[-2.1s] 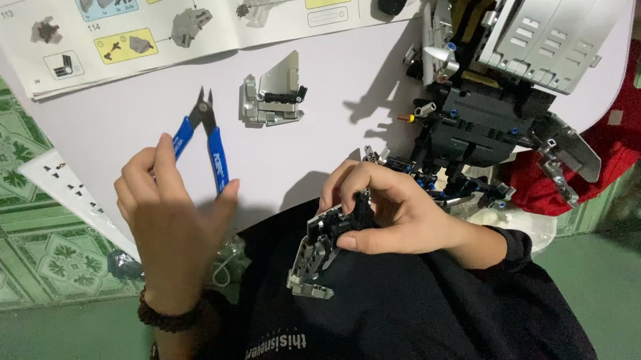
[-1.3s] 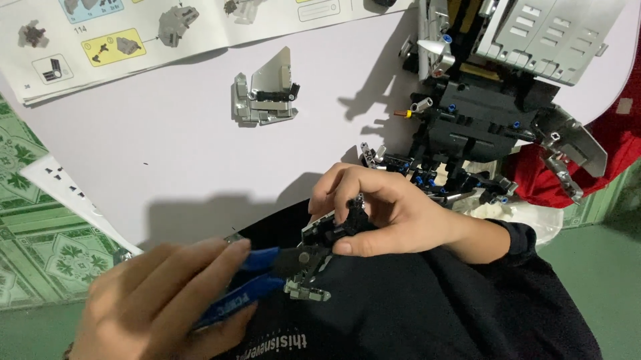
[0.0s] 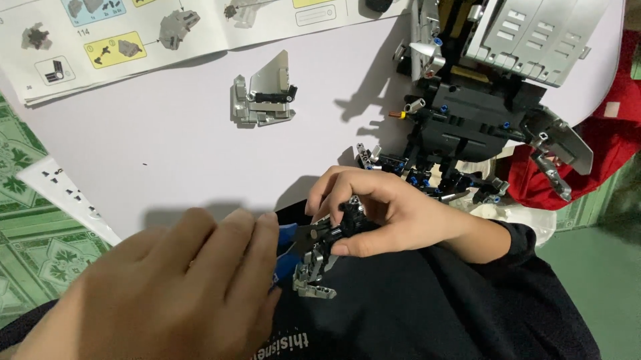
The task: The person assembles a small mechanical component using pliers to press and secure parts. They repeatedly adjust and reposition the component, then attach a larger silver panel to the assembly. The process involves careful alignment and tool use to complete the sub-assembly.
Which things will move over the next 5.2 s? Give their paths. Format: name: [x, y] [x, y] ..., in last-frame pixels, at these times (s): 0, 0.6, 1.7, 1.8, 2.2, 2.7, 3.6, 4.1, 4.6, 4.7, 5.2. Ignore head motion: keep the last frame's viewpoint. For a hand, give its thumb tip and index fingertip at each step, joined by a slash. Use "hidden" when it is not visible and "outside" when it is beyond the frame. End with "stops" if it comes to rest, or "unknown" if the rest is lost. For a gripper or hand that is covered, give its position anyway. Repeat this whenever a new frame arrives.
blue-handled pliers: [286, 250] [279, 254] [283, 244] [282, 243] [282, 241] [283, 237] [282, 236] [284, 239] [282, 233] stops
left hand: [266, 287]/[261, 221] [259, 292]/[251, 243] [271, 262]/[251, 251] [268, 261]/[251, 247] [264, 265]/[254, 253] [270, 261]/[254, 257] [267, 259]/[252, 256] [264, 263]/[257, 251] [259, 260]/[259, 242] stops
right hand: [341, 255]/[345, 227] [341, 258]/[341, 228] [336, 248]/[345, 223] [337, 248]/[346, 223] [337, 248]/[346, 223] [338, 247]/[345, 222] [341, 246]/[348, 219] [341, 246]/[348, 219] [342, 245]/[342, 209] [342, 246]/[339, 208] [343, 244]/[334, 201]

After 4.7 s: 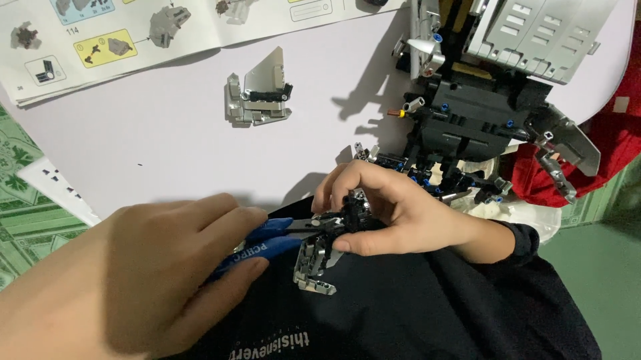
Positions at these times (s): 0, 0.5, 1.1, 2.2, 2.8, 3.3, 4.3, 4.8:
blue-handled pliers: [279, 236] [280, 236] [282, 238] [163, 152] [174, 146] stops
black and silver brick sub-assembly: [330, 235] [331, 237] [330, 245] [328, 255] [321, 254] [325, 253] [344, 207] [338, 218]
left hand: [259, 262]/[260, 247] [258, 263]/[256, 249] [258, 264]/[260, 241] [170, 182]/[138, 150] [303, 243]/[308, 221] [320, 248]/[327, 236] [306, 220]/[319, 205] [293, 204]/[305, 188]
right hand: [342, 251]/[340, 211] [344, 248]/[334, 204] [343, 251]/[344, 227] [342, 262]/[346, 244] [333, 261]/[344, 243] [330, 261]/[346, 243] [341, 219]/[339, 181] [346, 218]/[348, 187]

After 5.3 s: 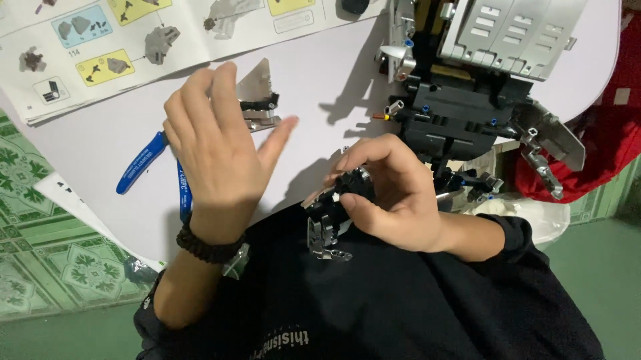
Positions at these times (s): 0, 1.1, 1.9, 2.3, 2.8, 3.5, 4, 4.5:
black and silver brick sub-assembly: [334, 205] [334, 201] [335, 199] [334, 199] [336, 195] [339, 201] [339, 200] [345, 191]
silver angled panel piece: [256, 101] [285, 200] [292, 186] [296, 184] [293, 200] [289, 198] stops
left hand: [298, 112]/[231, 65] [301, 241]/[296, 210] [304, 232]/[306, 198] [310, 228]/[299, 210] [315, 229]/[307, 186] [321, 233]/[302, 159] [324, 227]/[295, 154] [309, 216]/[278, 159]
right hand: [349, 200]/[350, 167] [335, 206]/[333, 169] [333, 208]/[341, 171] [334, 209]/[339, 167] [336, 208]/[339, 168] [355, 196]/[352, 173] [352, 194]/[348, 169] [345, 211]/[342, 155]

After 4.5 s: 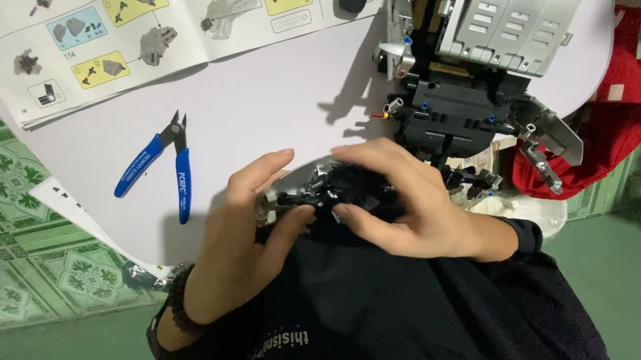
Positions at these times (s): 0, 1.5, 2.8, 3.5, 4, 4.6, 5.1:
black and silver brick sub-assembly: [345, 189] [340, 202] [329, 151] [324, 143] [439, 56] [486, 157] [423, 157]
silver angled panel piece: [286, 195] [272, 224] [306, 210] [313, 200] [428, 149] [524, 213] [384, 256]
left hand: [309, 215]/[277, 159] [304, 224]/[284, 199] [320, 217]/[304, 201] [320, 209]/[308, 181] [299, 250]/[262, 149] [296, 218]/[286, 152] [350, 270]/[341, 197]
right hand: [345, 209]/[340, 153] [338, 225]/[339, 160] [362, 198]/[350, 161] [354, 189]/[350, 159] [502, 139]/[551, 66] [527, 193]/[556, 132] [439, 216]/[514, 85]

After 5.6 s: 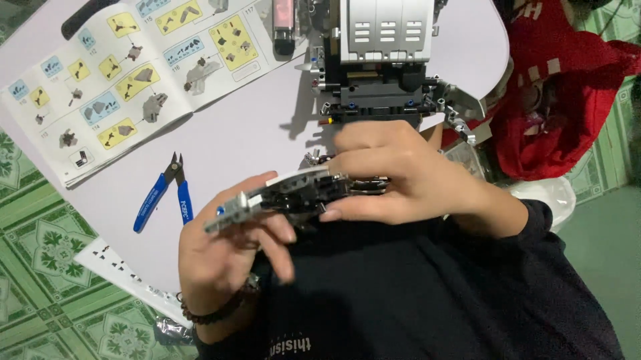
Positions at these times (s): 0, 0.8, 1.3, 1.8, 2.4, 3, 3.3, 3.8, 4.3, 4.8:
blue-handled pliers: [172, 185] [172, 185] [172, 185] [172, 185] [175, 195] [198, 271] [191, 248] [240, 245] [271, 241] [282, 239]
black and silver brick sub-assembly: [295, 193] [315, 193] [309, 190] [309, 189] [302, 179] [319, 191] [326, 182] [334, 181] [330, 190] [333, 196]
silver angled panel piece: [285, 208] [265, 211] [266, 209] [269, 208] [250, 174] [263, 196] [273, 197] [293, 221] [293, 234] [298, 236]
left hand: [227, 249]/[270, 176] [295, 228]/[289, 216] [296, 224]/[289, 218] [297, 224]/[286, 199] [212, 225]/[149, 201] [235, 355]/[203, 257] [242, 276]/[201, 250] [230, 275]/[241, 216] [264, 266]/[241, 214] [267, 253]/[252, 205]
right hand: [329, 217]/[328, 187] [327, 197]/[303, 180] [319, 189]/[319, 193] [319, 187]/[320, 189] [312, 203]/[292, 158] [322, 208]/[297, 165] [333, 202]/[298, 148] [343, 206]/[309, 166] [335, 230]/[293, 173] [338, 230]/[288, 167]

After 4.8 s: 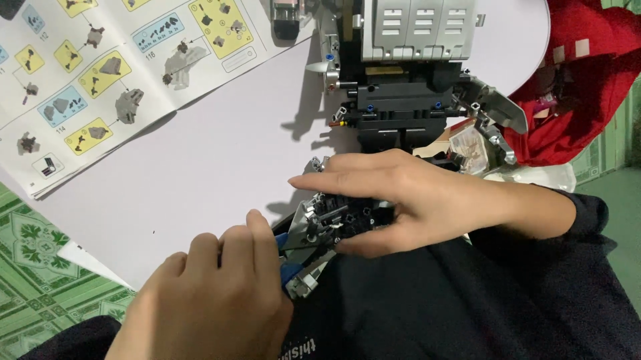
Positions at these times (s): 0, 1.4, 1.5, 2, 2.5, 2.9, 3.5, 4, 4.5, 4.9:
blue-handled pliers: [285, 256] [294, 254] [295, 253] [296, 237] [311, 233] [283, 243] [284, 239] [284, 240] [306, 226] [318, 226]
black and silver brick sub-assembly: [349, 216] [349, 215] [349, 214] [351, 197] [358, 202] [357, 202] [352, 199] [352, 203] [355, 198] [357, 198]
silver angled panel piece: [306, 265] [308, 251] [309, 251] [293, 204] [306, 210] [309, 243] [303, 233] [302, 212] [301, 203] [302, 204]
left hand: [269, 271]/[249, 217] [248, 249]/[234, 253] [242, 248]/[234, 252] [238, 222]/[238, 238] [264, 230]/[267, 219] [226, 229]/[241, 203] [266, 234]/[243, 195] [271, 247]/[246, 197] [241, 214]/[248, 223] [273, 212]/[277, 217]
right hand: [353, 254]/[293, 181] [344, 242]/[302, 190] [344, 240]/[304, 188] [337, 220]/[310, 156] [354, 233]/[314, 173] [351, 235]/[310, 177] [345, 228]/[308, 169] [346, 232]/[307, 173] [347, 226]/[313, 167] [349, 228]/[315, 166]

